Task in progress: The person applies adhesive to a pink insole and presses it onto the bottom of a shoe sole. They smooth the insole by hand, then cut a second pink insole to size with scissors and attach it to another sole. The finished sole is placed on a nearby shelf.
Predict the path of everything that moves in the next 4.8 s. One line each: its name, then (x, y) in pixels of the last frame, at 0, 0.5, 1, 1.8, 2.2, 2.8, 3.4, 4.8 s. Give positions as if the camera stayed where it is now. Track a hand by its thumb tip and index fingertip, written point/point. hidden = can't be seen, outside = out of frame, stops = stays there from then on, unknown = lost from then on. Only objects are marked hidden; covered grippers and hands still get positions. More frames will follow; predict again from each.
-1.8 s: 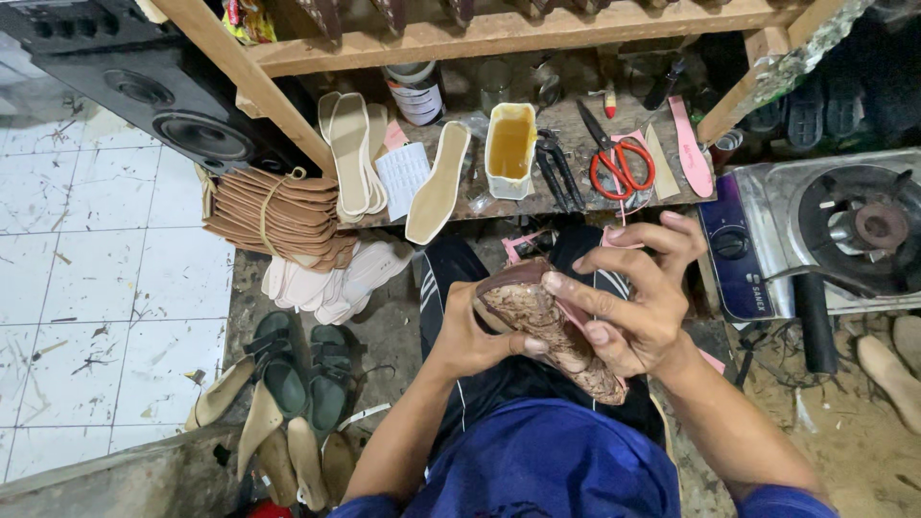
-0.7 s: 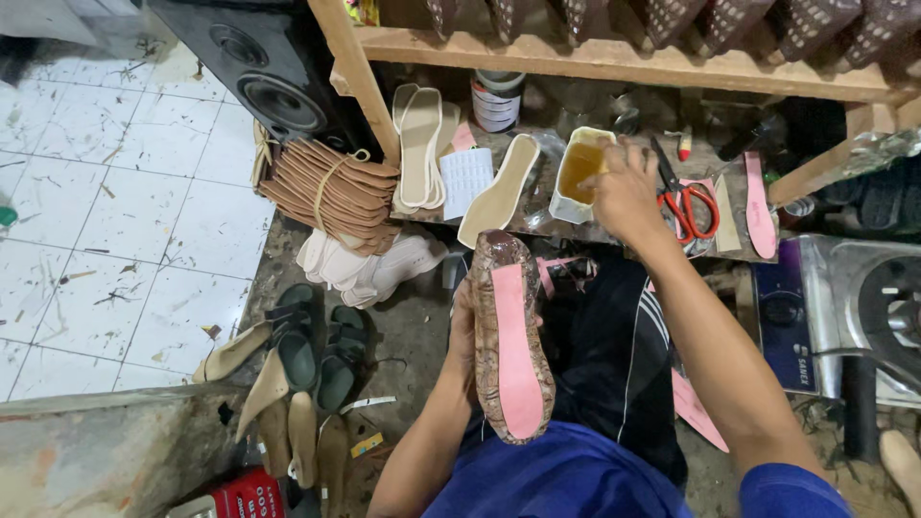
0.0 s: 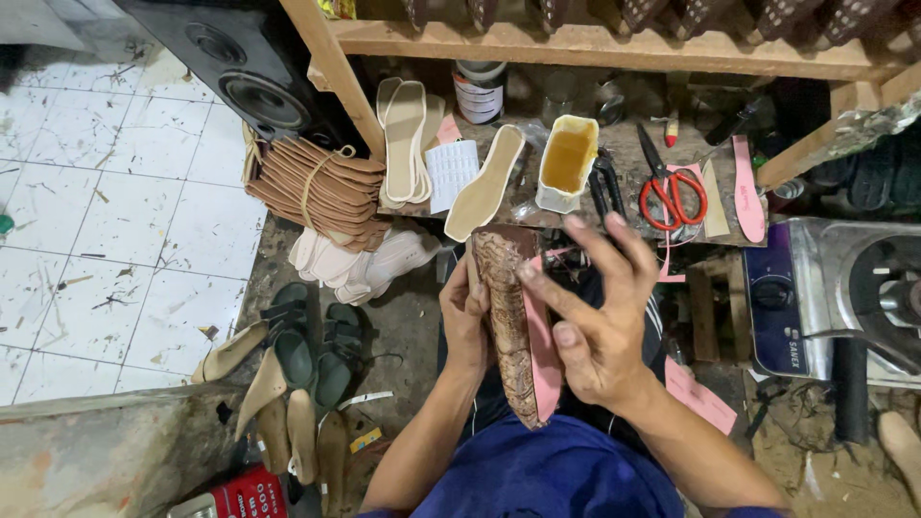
brown shoe with pink sole insert: (515, 327) (518, 338) (522, 345) (513, 356) (515, 359) (508, 345) (474, 319) (513, 334)
left hand: (479, 293)/(490, 242) (485, 298)/(497, 248) (484, 291)/(500, 251) (483, 286)/(500, 254) (483, 291)/(504, 257) (466, 278)/(507, 268) (434, 287)/(465, 260) (472, 315)/(489, 255)
right hand: (549, 320)/(530, 258) (560, 314)/(539, 255) (541, 321)/(529, 272) (544, 328)/(529, 285) (545, 343)/(526, 307) (573, 268)/(548, 244) (581, 196)/(567, 191) (554, 333)/(533, 284)

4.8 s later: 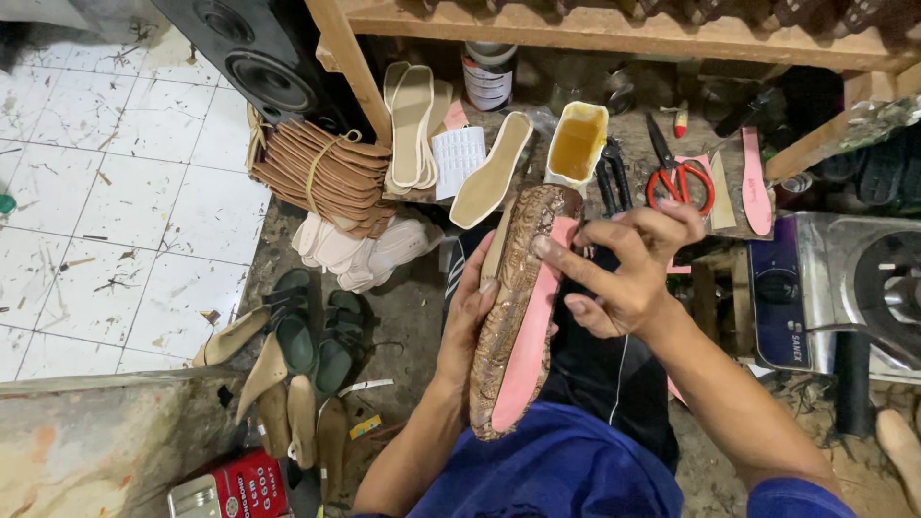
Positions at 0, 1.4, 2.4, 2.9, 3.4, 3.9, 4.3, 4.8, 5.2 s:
brown shoe with pink sole insert: (524, 309) (515, 293) (482, 277) (515, 269) (521, 273) (524, 276) stops
left hand: (485, 287)/(500, 232) (485, 267)/(490, 224) (443, 275)/(461, 230) (477, 276)/(491, 217) (484, 277)/(498, 218) (491, 272)/(504, 218) (497, 269)/(510, 220) (496, 273)/(508, 220) (496, 276)/(506, 221)
right hand: (566, 308)/(546, 260) (533, 352)/(512, 318) (581, 192)/(569, 188) (549, 330)/(519, 278) (554, 331)/(526, 290) (558, 337)/(528, 295) (549, 356)/(525, 320) (546, 350)/(525, 316) (552, 318)/(532, 288)

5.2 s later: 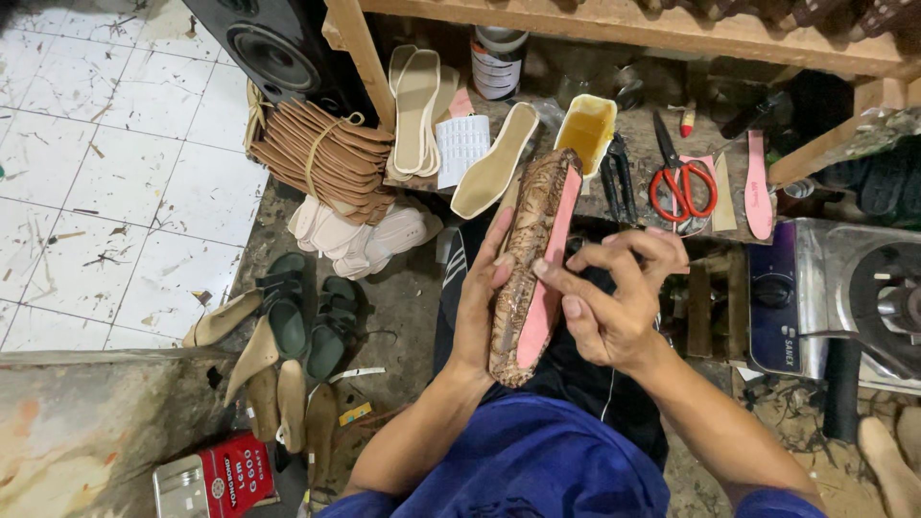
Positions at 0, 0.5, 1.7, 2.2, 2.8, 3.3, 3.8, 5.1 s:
brown shoe with pink sole insert: (534, 268) (506, 269) (527, 258) (523, 262) (527, 267) (527, 248) (446, 250) (543, 258)
left hand: (503, 263)/(514, 208) (466, 262)/(489, 220) (491, 253)/(510, 207) (492, 252)/(508, 209) (487, 248)/(518, 211) (537, 300)/(467, 221) (475, 291)/(399, 243) (560, 316)/(516, 273)
right hand: (559, 307)/(539, 276) (622, 163)/(598, 138) (558, 327)/(521, 288) (544, 340)/(519, 305) (604, 252)/(646, 194) (593, 202)/(612, 169) (595, 169)/(572, 149) (593, 314)/(555, 262)

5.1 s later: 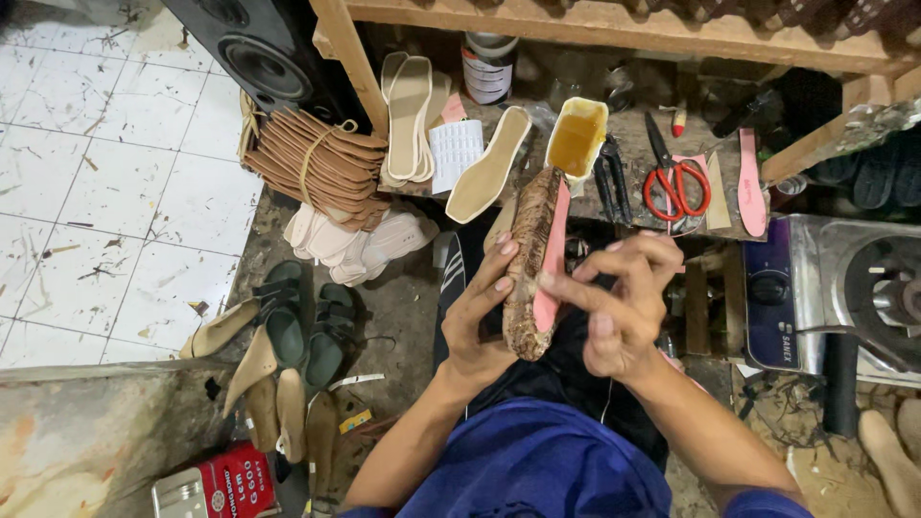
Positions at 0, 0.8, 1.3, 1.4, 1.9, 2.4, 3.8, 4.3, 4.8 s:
brown shoe with pink sole insert: (535, 263) (534, 263) (532, 264) (532, 264) (530, 270) (535, 277) (540, 299) (543, 299) (536, 280)
left hand: (555, 320)/(509, 280) (556, 321)/(510, 274) (555, 317)/(510, 268) (554, 316)/(509, 266) (551, 314)/(508, 265) (551, 326)/(512, 262) (558, 349)/(532, 258) (556, 344)/(524, 260) (553, 331)/(523, 269)
right hand: (585, 319)/(547, 268) (590, 340)/(542, 289) (584, 339)/(540, 295) (579, 335)/(537, 290) (580, 336)/(535, 290) (570, 339)/(539, 296) (571, 338)/(543, 298) stops

